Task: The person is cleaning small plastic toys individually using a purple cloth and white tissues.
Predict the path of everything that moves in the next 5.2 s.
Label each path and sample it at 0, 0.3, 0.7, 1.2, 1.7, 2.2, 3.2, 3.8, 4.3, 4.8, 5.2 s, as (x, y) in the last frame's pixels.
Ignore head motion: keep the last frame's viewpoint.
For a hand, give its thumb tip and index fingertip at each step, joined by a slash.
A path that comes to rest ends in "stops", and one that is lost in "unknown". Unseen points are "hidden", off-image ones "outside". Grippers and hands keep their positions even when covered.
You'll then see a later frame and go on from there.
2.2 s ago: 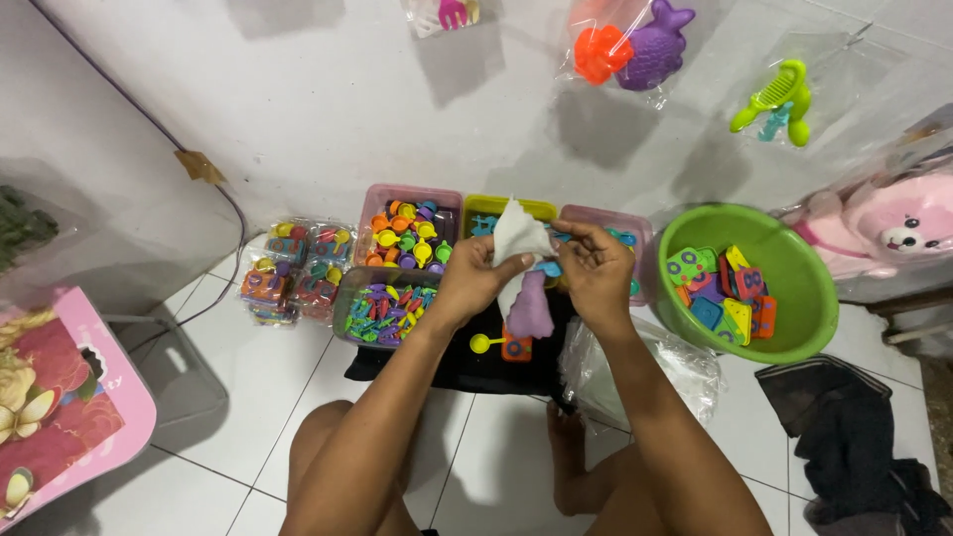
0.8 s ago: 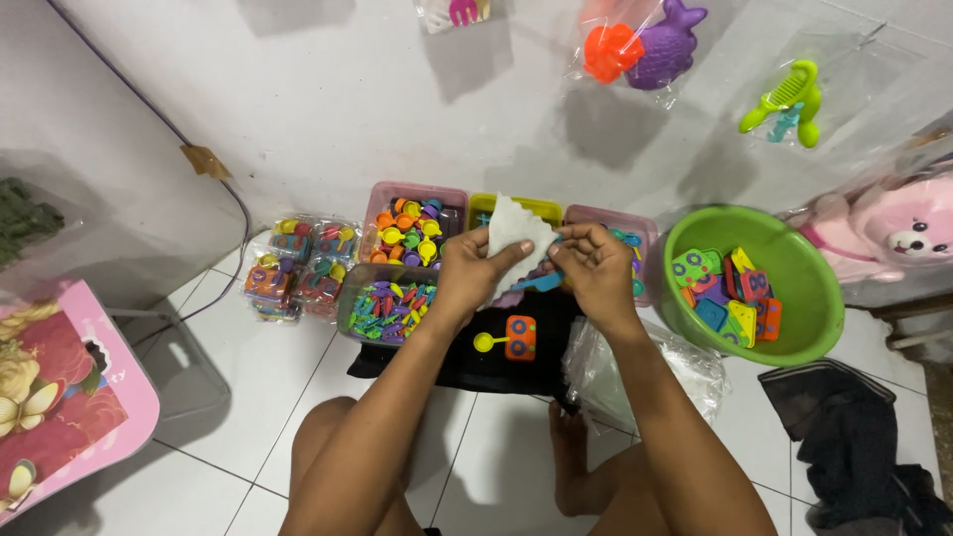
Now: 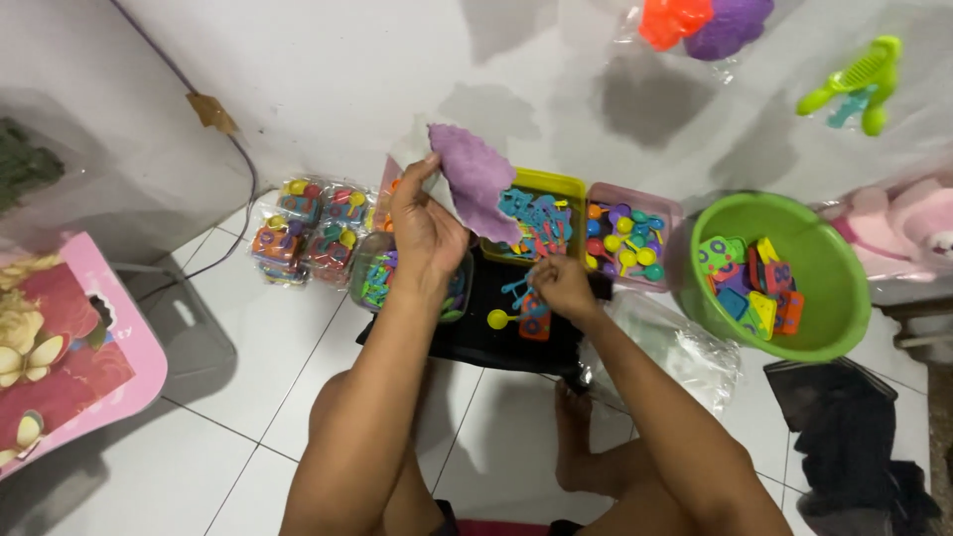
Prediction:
purple cloth with white backing: (475, 182) (416, 183) (373, 153) (367, 161) (357, 163) (374, 160) (539, 219) (529, 207) (541, 207) (548, 222) (540, 226)
blue toy utensil: (529, 293) (519, 313) stops
small purple toy pot: hidden hidden hidden hidden hidden (489, 181) (534, 209) hidden hidden hidden hidden
left hand: (430, 164)/(433, 152) (366, 147)/(380, 132) (327, 158)/(332, 140) (364, 173)/(358, 162) (353, 153)/(347, 163) (370, 142)/(369, 153) (534, 198)/(528, 191) (540, 207)/(535, 205) (495, 161)/(540, 178) (548, 229)/(553, 212) (536, 213)/(537, 200)
right hand: (539, 275)/(530, 272) (526, 283)/(529, 276) (492, 250)/(492, 245) (480, 220)/(474, 215) (477, 210)/(465, 188) (488, 190)/(496, 188) (580, 219)/(577, 206) (550, 221)/(557, 224) (576, 208)/(571, 219) (585, 209)/(581, 229) (542, 235)/(552, 240)

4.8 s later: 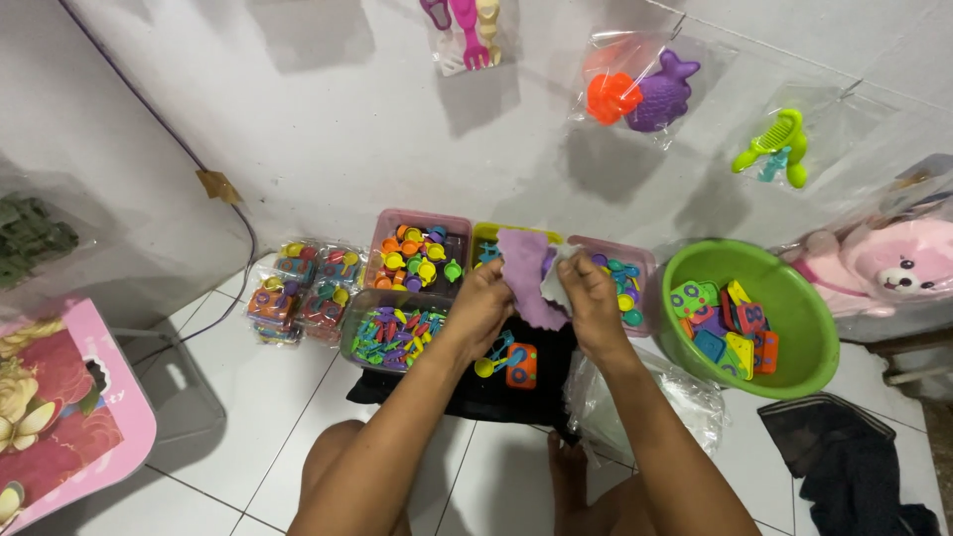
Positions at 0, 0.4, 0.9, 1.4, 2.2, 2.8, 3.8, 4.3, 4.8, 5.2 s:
left hand: (532, 282)/(535, 266) (520, 268)/(521, 256) (516, 260)/(515, 257) (520, 267)/(520, 265) (537, 262)/(535, 254) (516, 265)/(527, 266) (530, 266)/(529, 261) (520, 259)/(529, 257) (531, 262)/(535, 251) (523, 269)/(534, 266)
right hand: (564, 263)/(562, 281) (526, 288)/(536, 292) (526, 290)/(540, 301) (521, 291)/(528, 281) (537, 294)/(540, 278) (519, 293)/(534, 295) (536, 298)/(530, 285) (527, 288)/(530, 297) (532, 294)/(523, 276) (523, 292)/(535, 302)

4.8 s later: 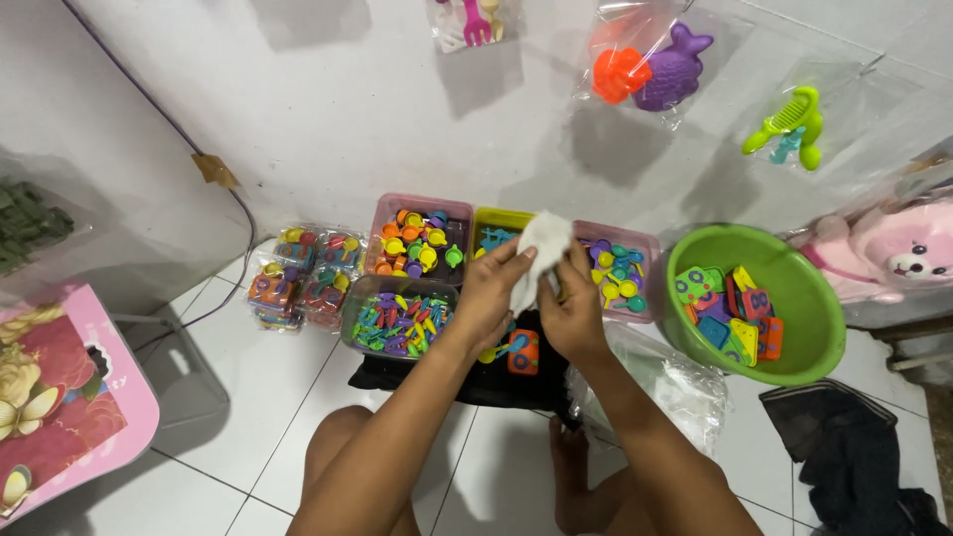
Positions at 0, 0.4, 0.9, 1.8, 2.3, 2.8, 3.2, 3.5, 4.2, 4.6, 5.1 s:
small purple toy pot: hidden hidden (533, 261) hidden hidden hidden hidden (556, 256) (538, 252) (541, 253) (547, 260)
left hand: (534, 248)/(537, 236) (525, 255)/(537, 252) (520, 243)/(524, 246) (529, 259)/(533, 258) (529, 258)/(539, 252) (549, 256)/(544, 248) (515, 245)/(530, 267) (528, 254)/(541, 257) (512, 254)/(534, 252) (514, 253)/(531, 262) (525, 259)/(537, 257)
right hand: (535, 280)/(525, 262) (525, 278)/(538, 289) (537, 274)/(533, 273) (531, 276)/(540, 266) (533, 280)/(544, 277) (568, 263)/(557, 261) (548, 272)/(534, 271) (569, 258)/(543, 253) (560, 256)/(547, 248) (560, 255)/(552, 260) (572, 253)/(564, 267)

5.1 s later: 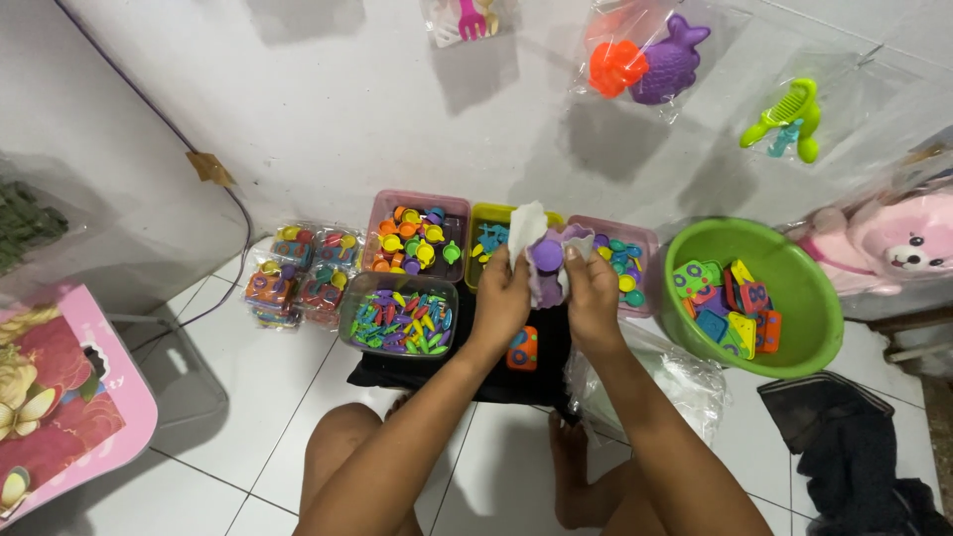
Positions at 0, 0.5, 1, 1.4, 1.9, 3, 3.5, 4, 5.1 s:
purple cloth with white backing: (542, 253) (556, 263) (550, 267) (539, 264) (538, 267) (530, 262) (529, 270) (515, 285) (378, 197)
left hand: (524, 254)/(537, 252) (563, 269)/(559, 234) (539, 255)/(539, 245) (532, 252)/(532, 245) (527, 251)/(530, 258) (515, 251)/(523, 252) (521, 248)/(521, 251) (496, 241)/(506, 245) (353, 192)/(366, 180)
right hand: (571, 248)/(563, 262) (580, 247)/(570, 261) (545, 262)/(539, 254) (557, 280)/(534, 257) (552, 276)/(532, 258) (520, 276)/(537, 275) (539, 270)/(549, 229) (518, 285)/(523, 259) (450, 307)/(449, 305)

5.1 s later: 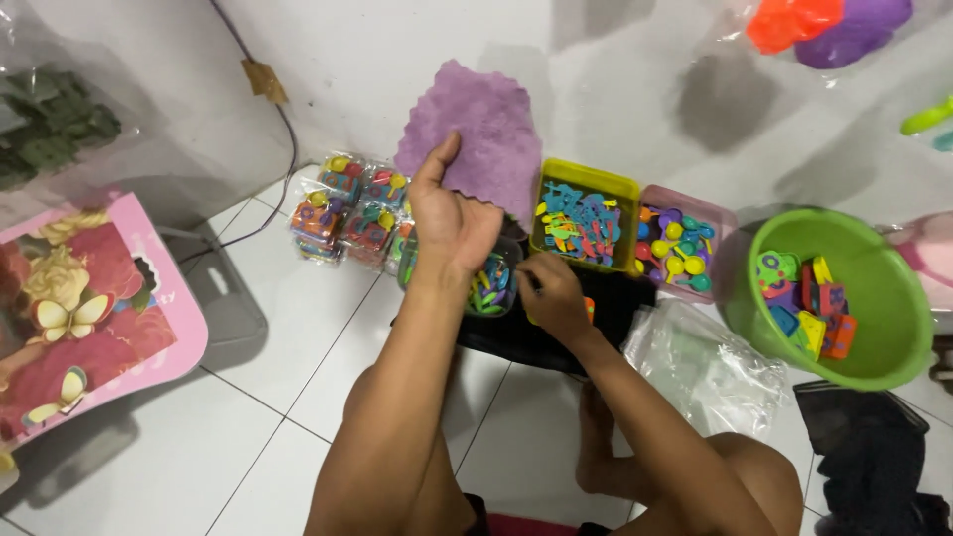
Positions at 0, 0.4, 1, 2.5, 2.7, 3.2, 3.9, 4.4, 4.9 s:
purple cloth with white backing: (476, 140) (473, 139) (417, 137) (617, 245) (627, 242) (623, 247) (627, 241) (630, 248) (625, 249)
small red toy utensil: hidden hidden hidden (626, 241) (628, 247) (633, 240) (624, 243) (639, 240) (651, 234)
left hand: (452, 131)/(465, 118) (419, 134)/(434, 118) (382, 127)/(391, 111) (614, 183)/(637, 209) (619, 191)/(642, 217) (616, 191)/(644, 215) (612, 192)/(639, 215) (627, 199)/(651, 219) (619, 197)/(645, 215)
right hand: (516, 269)/(515, 268) (471, 287)/(474, 281) (443, 273)/(437, 263) (634, 255)/(627, 243) (631, 255)/(621, 249) (643, 248)/(636, 246) (624, 255)/(619, 255) (643, 249)/(634, 248) (656, 245)/(652, 242)

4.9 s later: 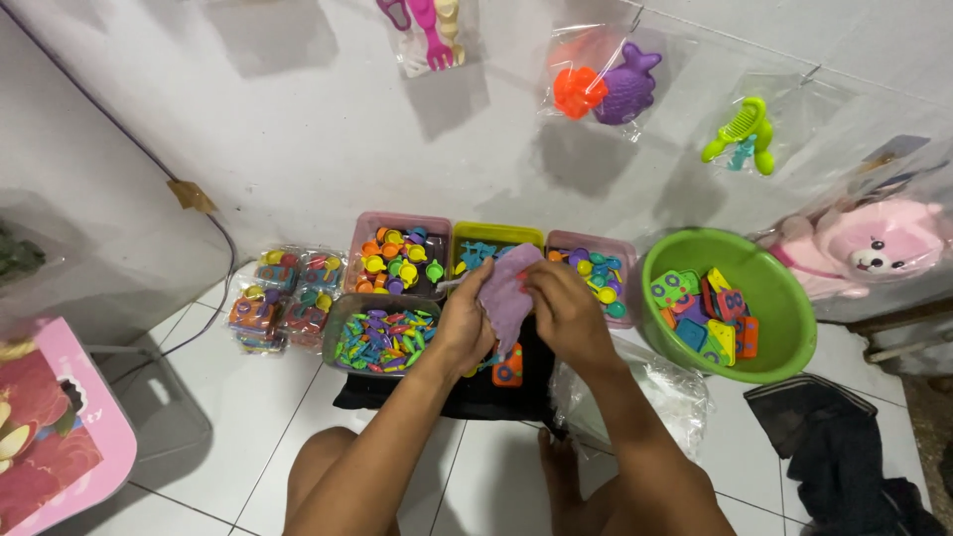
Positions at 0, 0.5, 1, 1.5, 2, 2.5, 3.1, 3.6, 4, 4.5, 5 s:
purple cloth with white backing: (509, 293) (509, 293) (508, 295) (511, 294) (504, 284) (510, 293) (512, 295) (504, 291) (434, 255) (368, 237) (369, 237)
small red toy utensil: (523, 277) (519, 277) (514, 281) (505, 288) (509, 287) (521, 278) (506, 289) (515, 280) (504, 317) (467, 339) (461, 341)
left hand: (492, 251)/(521, 262) (491, 254)/(522, 263) (495, 252)/(522, 262) (494, 257)/(518, 268) (479, 244)/(511, 253) (486, 250)/(518, 261) (489, 257)/(518, 266) (487, 253)/(517, 262) (385, 228)/(418, 224) (305, 215)/(339, 205) (310, 214)/(344, 205)
right hand: (529, 286)/(524, 283) (525, 282)/(520, 283) (519, 288)/(514, 290) (511, 296)/(504, 298) (518, 296)/(510, 295) (529, 286)/(521, 284) (511, 297)/(504, 298) (517, 287)/(515, 291) (506, 323)/(498, 319) (463, 334)/(470, 336) (414, 333)/(417, 330)

